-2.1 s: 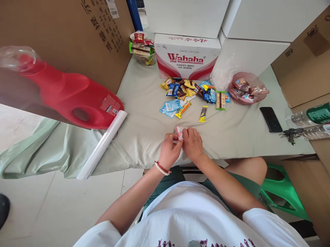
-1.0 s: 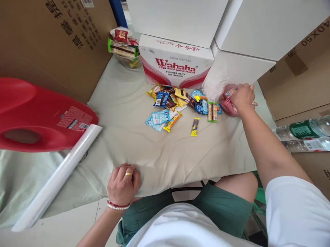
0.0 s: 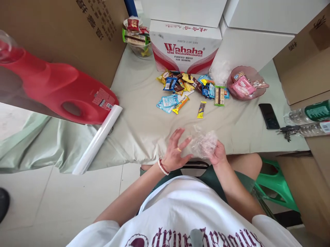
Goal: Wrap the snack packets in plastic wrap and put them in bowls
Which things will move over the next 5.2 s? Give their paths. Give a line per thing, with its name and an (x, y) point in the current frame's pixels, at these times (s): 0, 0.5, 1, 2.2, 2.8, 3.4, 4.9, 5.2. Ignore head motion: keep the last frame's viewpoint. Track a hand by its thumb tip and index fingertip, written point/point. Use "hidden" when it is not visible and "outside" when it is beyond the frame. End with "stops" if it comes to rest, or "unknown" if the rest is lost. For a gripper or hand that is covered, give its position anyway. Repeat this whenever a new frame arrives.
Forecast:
clear plastic wrap sheet: (204, 144) (183, 140) (180, 140) (174, 137) (189, 138) stops
brown cocoa snack packet: (178, 87) (178, 87) (178, 87) (178, 87) (178, 87) (178, 87) (177, 85) (195, 98)
left hand: (189, 152)/(189, 140) (170, 131)/(168, 137) (169, 132)/(164, 140) (159, 134)/(156, 128) (171, 138)/(169, 125) (174, 141)/(168, 123) stops
right hand: (209, 136)/(206, 138) (212, 140)/(213, 135) (193, 137)/(193, 136) (184, 128)/(188, 121) (202, 123)/(206, 120) (213, 115)/(215, 114) (176, 93)/(180, 82) (200, 107)/(201, 100)

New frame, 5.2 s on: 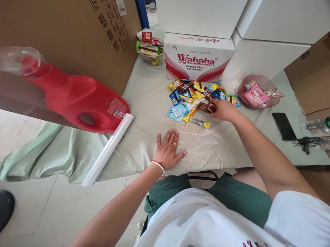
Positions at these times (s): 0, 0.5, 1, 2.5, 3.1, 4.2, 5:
clear plastic wrap sheet: (200, 147) (202, 147) (201, 147) (198, 156) (194, 146) (201, 144) (194, 142)
brown cocoa snack packet: (207, 107) (231, 131) (245, 131) (195, 146) stops
left hand: (185, 151)/(179, 133) (185, 150)/(180, 132) (187, 156)/(178, 136) (174, 170)/(183, 159) (173, 142)/(176, 141) (176, 148)/(177, 144) (181, 140)/(178, 141)
right hand: (212, 116)/(213, 109) (230, 134)/(234, 129) (238, 137)/(240, 126) (213, 171)/(208, 162) (213, 140)/(211, 142) (209, 123)/(207, 125) (193, 146)/(191, 144)

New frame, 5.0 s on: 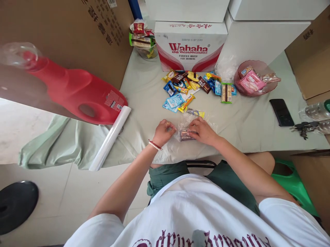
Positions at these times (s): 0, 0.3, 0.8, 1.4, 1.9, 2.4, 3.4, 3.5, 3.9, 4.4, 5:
clear plastic wrap sheet: (189, 130) (184, 131) (181, 128) (196, 131) (198, 134) (195, 135) (196, 134) (196, 135) (198, 140) (184, 132) (187, 129)
left hand: (175, 129)/(173, 130) (175, 123)/(172, 126) (160, 129)/(159, 132) (189, 132)/(190, 129) (190, 133)/(192, 129) (189, 134)/(191, 133) (193, 137)/(196, 135) (193, 141)/(197, 137) (188, 145)/(197, 136) (185, 146)/(193, 139) (172, 139)/(173, 136)
right hand: (187, 134)/(186, 132) (187, 132)/(187, 133) (188, 129)/(189, 133) (197, 131)/(196, 129) (196, 119)/(200, 110) (191, 127)/(186, 123) (193, 148)/(186, 144) (196, 157)/(188, 152) (208, 146)/(210, 144) (185, 123)/(184, 125) (183, 131)/(183, 128)

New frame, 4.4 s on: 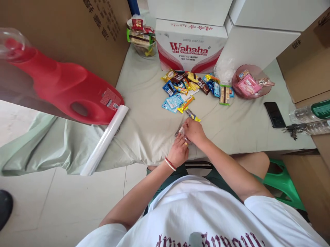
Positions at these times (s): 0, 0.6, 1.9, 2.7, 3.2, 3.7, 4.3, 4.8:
clear plastic wrap sheet: (183, 132) (187, 129) (253, 75) (256, 76) stops
brown cocoa snack packet: (183, 132) (187, 129) (253, 75) (256, 76) stops
clear plastic wrap sheet: hidden hidden hidden hidden (206, 137) (203, 141) (195, 148) (202, 135)
left hand: (186, 147)/(194, 140) (174, 140)/(174, 137) (159, 145)/(162, 137) (159, 146)/(162, 138) (189, 138)/(188, 132) (188, 141)/(183, 142) (183, 144)/(176, 146) (193, 141)/(185, 137)
right hand: (185, 124)/(184, 125) (184, 132)/(183, 129) (261, 65)/(261, 66) unknown

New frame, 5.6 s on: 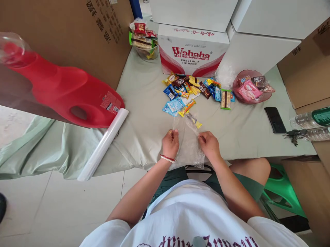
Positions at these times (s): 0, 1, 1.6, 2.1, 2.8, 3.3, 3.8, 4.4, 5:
clear plastic wrap sheet: (188, 141) (197, 139) (196, 138) (193, 137) (193, 138) (193, 138) (194, 138) (194, 138) (193, 143)
brown cocoa snack packets: (205, 91) (205, 90) (197, 70) (180, 80) (179, 80) hidden hidden (174, 72) (193, 135)
left hand: (178, 129)/(176, 138) (182, 156)/(178, 137) (182, 156)/(179, 137) (184, 157)/(178, 137) (183, 157)/(178, 139) (184, 157)/(178, 139) (183, 157)/(178, 139) (183, 157)/(178, 139) (182, 155)/(177, 136)
right hand: (198, 136)/(198, 135) (208, 100)/(208, 97) (195, 76)/(199, 71) (181, 86)/(181, 80) (184, 88)/(188, 84) unknown

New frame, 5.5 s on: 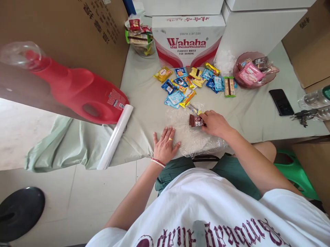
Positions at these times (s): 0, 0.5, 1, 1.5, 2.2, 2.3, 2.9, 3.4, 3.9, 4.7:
clear plastic wrap sheet: (197, 135) (195, 134) (194, 134) (191, 123) (184, 128) (184, 128) (194, 125) (197, 125) (188, 126) (234, 85)
brown cocoa snack packets: (197, 121) (192, 127) (193, 127) (193, 127) (191, 127) (190, 127) (193, 124) (193, 125) (187, 125) (233, 84)
left hand: (179, 142)/(176, 129) (174, 150)/(180, 138) (176, 137)/(177, 138) (169, 133)/(174, 127) (165, 125)/(171, 123) (162, 120)/(165, 121) (196, 131)/(197, 126) (192, 136)/(198, 127) (164, 136)/(170, 133) (168, 133)/(170, 132)
right hand: (203, 126)/(199, 119) (200, 133)/(193, 122) (217, 137)/(212, 136) (198, 109)/(196, 100) (198, 133)/(188, 132) (198, 132)/(188, 132) (203, 134)/(197, 132) (203, 122)/(203, 122) (184, 134)/(183, 123) (246, 76)/(240, 75)

